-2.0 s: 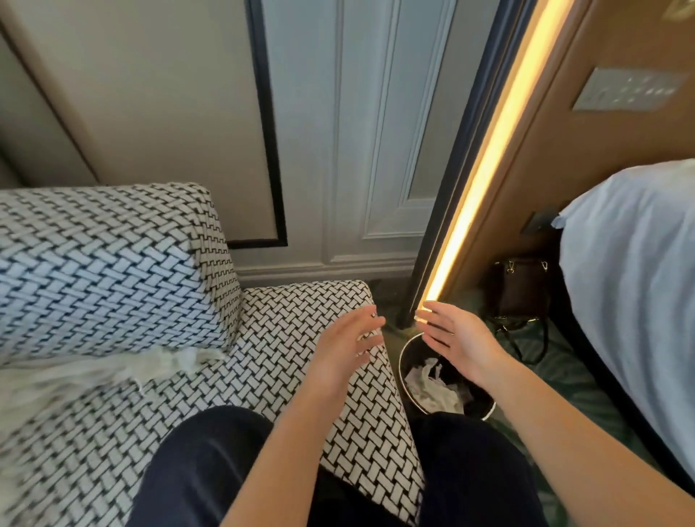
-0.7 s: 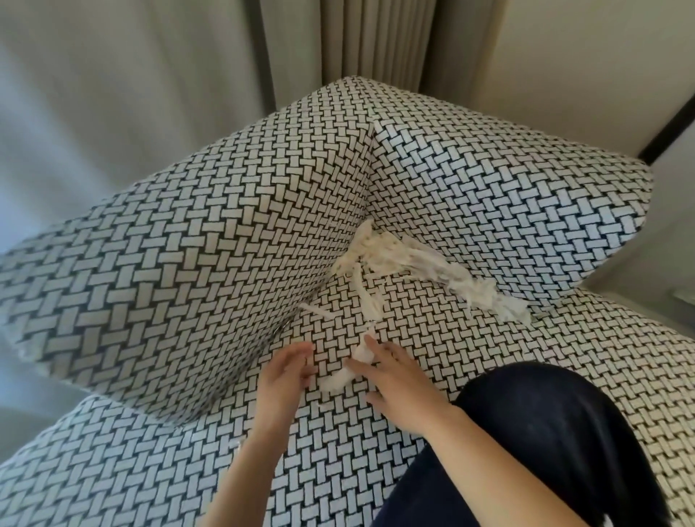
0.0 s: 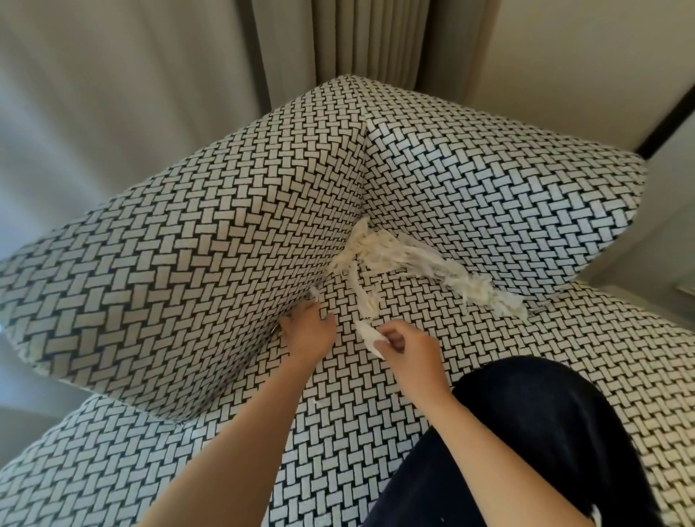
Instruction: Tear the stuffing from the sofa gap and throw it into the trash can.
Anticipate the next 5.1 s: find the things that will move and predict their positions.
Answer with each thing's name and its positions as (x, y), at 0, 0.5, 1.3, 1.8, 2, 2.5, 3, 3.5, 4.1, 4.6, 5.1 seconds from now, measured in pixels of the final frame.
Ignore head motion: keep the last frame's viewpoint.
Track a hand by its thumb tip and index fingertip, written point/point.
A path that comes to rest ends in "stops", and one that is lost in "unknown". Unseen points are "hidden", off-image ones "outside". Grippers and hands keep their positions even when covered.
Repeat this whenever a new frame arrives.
small white tissue scrap: (371, 338) (417, 312) (475, 288) outside outside outside hidden hidden hidden hidden hidden
torn white tissue strip: (364, 297) (375, 313) (425, 330) outside outside outside hidden hidden hidden hidden hidden
large crumpled white tissue wad: (489, 296) (489, 296) (489, 296) (489, 296) (489, 296) (489, 296) (489, 296) (489, 296) (489, 296) (474, 289) (478, 291)
left hand: (328, 311)/(318, 303) (384, 281)/(366, 260) (428, 315)/(438, 300) (665, 372)/outside outside outside outside outside (501, 257)/(502, 244) (453, 272)/(463, 260) (463, 290)/(473, 269)
right hand: (375, 339)/(371, 331) (421, 316)/(423, 309) (490, 293)/(485, 284) outside outside outside outside outside (541, 268)/(530, 266) (485, 308)/(481, 307) (492, 299)/(493, 302)

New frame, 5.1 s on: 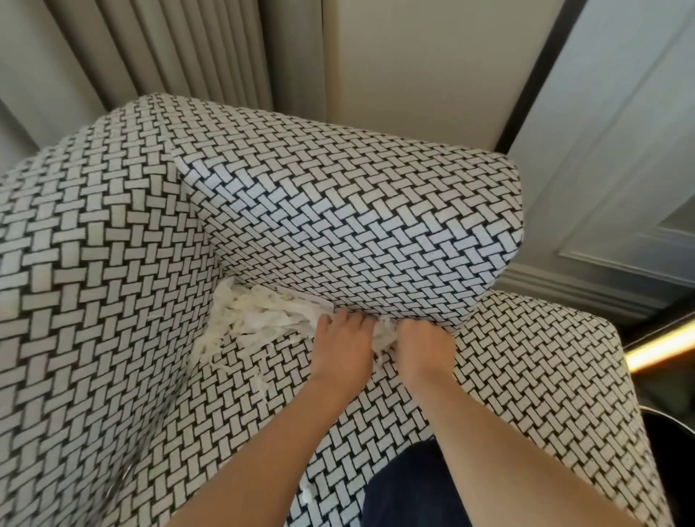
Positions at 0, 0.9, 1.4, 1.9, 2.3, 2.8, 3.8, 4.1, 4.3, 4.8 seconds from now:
large crumpled white tissue wad: (384, 335) (387, 347) (387, 340) (384, 340) (363, 335) (372, 342) (367, 358) (378, 390) (388, 407) (382, 398)
left hand: (367, 338)/(374, 308) (359, 351)/(371, 315) (371, 342)/(368, 322) (373, 344)/(374, 334) (358, 346)/(373, 351) (370, 352)/(365, 347) (326, 391)/(349, 344) (330, 403)/(336, 341) (319, 405)/(318, 347) (341, 460)/(353, 412)
right hand: (401, 340)/(403, 342) (406, 339)/(397, 341) (392, 371)/(391, 350) (392, 381)/(376, 365) (371, 386)/(346, 326) (381, 360)/(377, 330) (381, 358)/(368, 331) (416, 362)/(400, 357) (429, 361)/(417, 354) (408, 426)/(398, 406)

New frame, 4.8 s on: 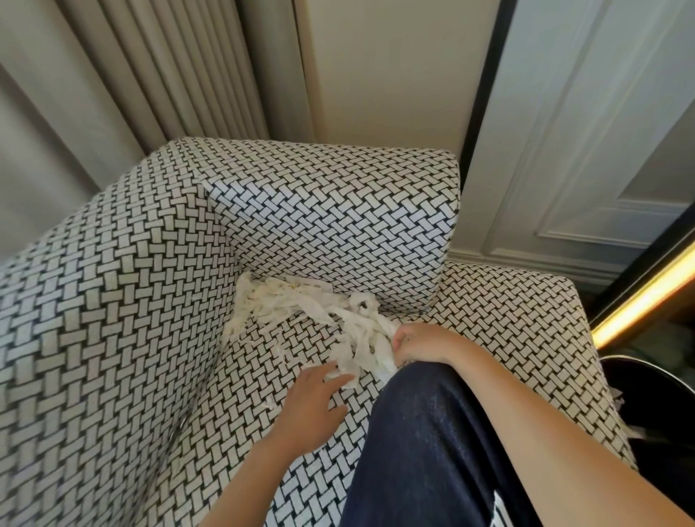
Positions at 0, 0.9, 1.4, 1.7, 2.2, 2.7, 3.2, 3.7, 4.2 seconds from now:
large crumpled white tissue wad: (372, 343) (387, 341) (394, 346) (384, 348) (381, 354) (383, 354) (415, 326) (457, 331) (583, 348)
bunch of white tissue shreds: (343, 361) (341, 371) (275, 372) (276, 408) (306, 420) (331, 411) (354, 340) (377, 330) (467, 294)
left hand: (346, 396)/(354, 363) (340, 378)/(338, 355) (268, 379)/(269, 368) (269, 418)/(276, 412) (305, 424)/(304, 402) (319, 404)/(329, 386) (359, 347)/(355, 333) (368, 335)/(361, 321) (468, 281)/(464, 279)
right hand: (396, 365)/(389, 354) (397, 378)/(406, 370) (396, 335)/(403, 340) (385, 348)/(388, 352) (382, 350)/(394, 357) (382, 361)/(386, 360) (427, 309)/(429, 322) (464, 324)/(464, 308) (584, 342)/(570, 336)

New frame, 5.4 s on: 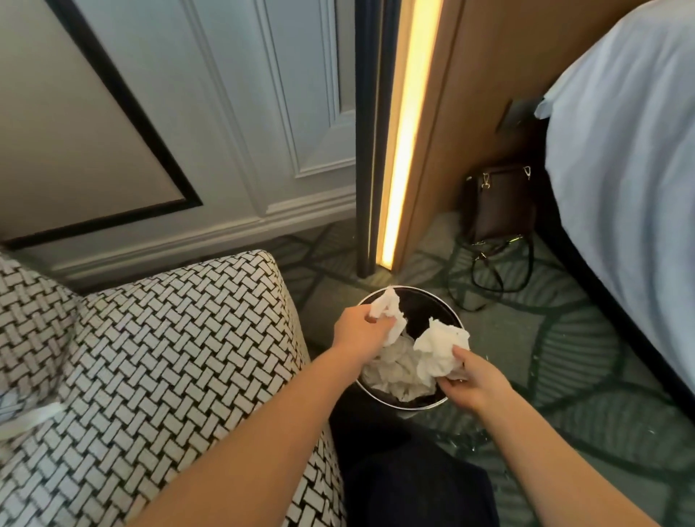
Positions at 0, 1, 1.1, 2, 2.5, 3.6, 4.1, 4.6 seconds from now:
large crumpled white tissue wad: (439, 348) (396, 401) (396, 401) hidden hidden hidden hidden hidden
bunch of white tissue shreds: (388, 313) (370, 381) (370, 381) hidden hidden hidden hidden hidden
small crumpled white tissue: hidden outside outside outside outside outside outside (127, 463)
left hand: (390, 313)/(388, 316) (348, 331)/(347, 322) (314, 332)/(323, 324) outside outside outside outside outside
right hand: (444, 347)/(441, 345) (426, 299)/(404, 306) (396, 294)/(377, 296) outside outside outside outside (137, 439)/(120, 448)

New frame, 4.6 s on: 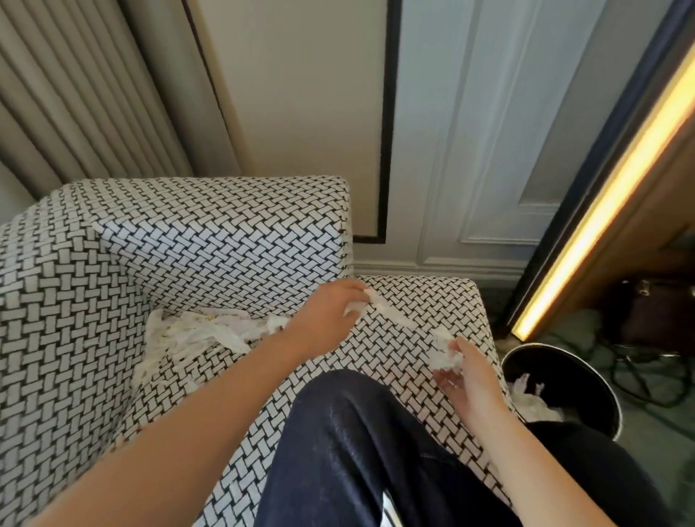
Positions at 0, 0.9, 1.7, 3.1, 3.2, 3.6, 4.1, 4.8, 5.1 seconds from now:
small crumpled white tissue: (444, 352) (594, 361) hidden hidden hidden hidden hidden hidden hidden
thin white tissue shreds: (378, 304) (573, 334) hidden hidden hidden hidden hidden hidden hidden
twisted white tissue clump: (271, 325) (271, 325) (271, 325) (282, 325) (283, 325) (273, 319) (268, 310) (280, 330) (280, 331)
flat white tissue piece: hidden hidden hidden (220, 333) (220, 333) (220, 333) (232, 327) (237, 334) (226, 353)
left hand: (358, 306)/(372, 293) (555, 349)/(579, 346) (521, 335)/(549, 339) (189, 368)/(220, 350) (192, 369)/(223, 355) (212, 372)/(232, 359) (236, 348)/(250, 324) (228, 350)/(232, 327) (215, 356)/(219, 335)
right hand: (450, 343)/(442, 343) (608, 362)/(593, 352) (582, 343)/(557, 344) (291, 362)/(266, 336) (292, 361)/(274, 329) (276, 330)/(272, 316) (282, 283)/(290, 295) (287, 300)/(295, 296) (287, 300)/(296, 295)

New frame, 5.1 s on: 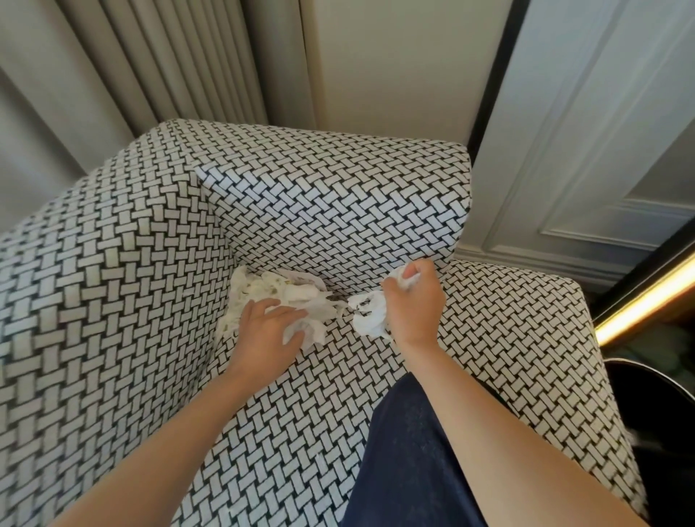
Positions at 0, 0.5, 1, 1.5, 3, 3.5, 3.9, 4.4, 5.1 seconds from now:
twisted white tissue clump: (374, 310) (390, 315) (394, 314) (486, 329) (649, 437) (649, 437) hidden hidden hidden
flat white tissue piece: (309, 322) (308, 310) (336, 299) (428, 289) (624, 418) (624, 418) hidden hidden hidden
left hand: (304, 324)/(306, 303) (295, 317)/(291, 284) (312, 296)/(313, 289) (427, 277)/(419, 290) (672, 374)/(656, 374) (625, 313)/(626, 310) (431, 282)/(451, 278) (283, 308)/(297, 303) (278, 336)/(267, 315)
right hand: (388, 278)/(401, 275) (408, 281)/(425, 271) (400, 292)/(400, 290) (514, 313)/(509, 317) outside (672, 312)/(637, 305) (478, 262)/(460, 259) (320, 311)/(319, 305) (316, 332)/(325, 336)

